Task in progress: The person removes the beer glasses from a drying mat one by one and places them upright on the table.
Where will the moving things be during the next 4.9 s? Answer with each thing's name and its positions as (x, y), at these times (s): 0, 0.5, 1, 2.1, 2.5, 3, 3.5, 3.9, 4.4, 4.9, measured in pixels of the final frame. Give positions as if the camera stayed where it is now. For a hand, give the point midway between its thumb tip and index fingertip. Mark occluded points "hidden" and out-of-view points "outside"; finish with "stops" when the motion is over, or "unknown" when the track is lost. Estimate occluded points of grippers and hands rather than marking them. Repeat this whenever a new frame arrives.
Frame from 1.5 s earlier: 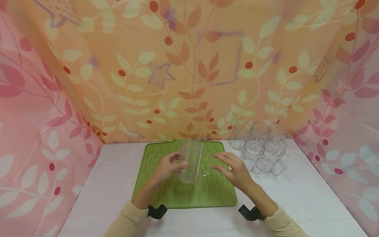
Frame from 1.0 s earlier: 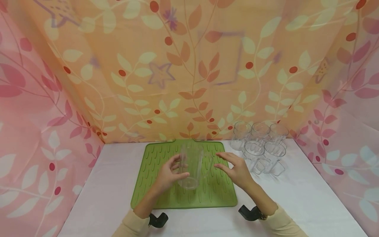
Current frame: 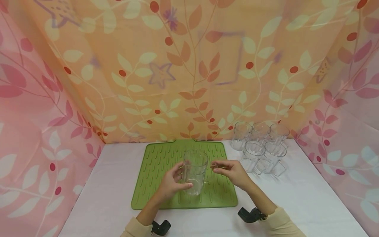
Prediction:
clear glass beer mug with handle: (195, 173) (195, 173) (195, 173) (200, 169) (207, 163) (219, 153) (233, 147) (244, 143) (259, 137) (274, 135)
left hand: (189, 174) (190, 174) (190, 174) (190, 174) (185, 178) (169, 180) (156, 183) (147, 186) (140, 194) (138, 197)
right hand: (212, 168) (212, 168) (212, 168) (219, 166) (226, 161) (240, 155) (254, 151) (266, 148) (281, 145) (299, 143)

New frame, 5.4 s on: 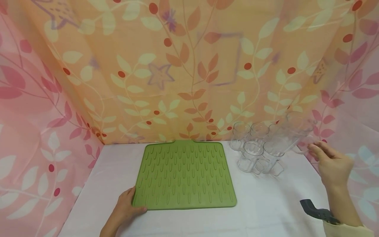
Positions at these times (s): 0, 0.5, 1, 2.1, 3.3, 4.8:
clear glass beer mug with handle: (287, 134) (303, 134) (308, 141) (290, 158) stops
right hand: (314, 143) (326, 146) (330, 152) (309, 168) (304, 169) (300, 162)

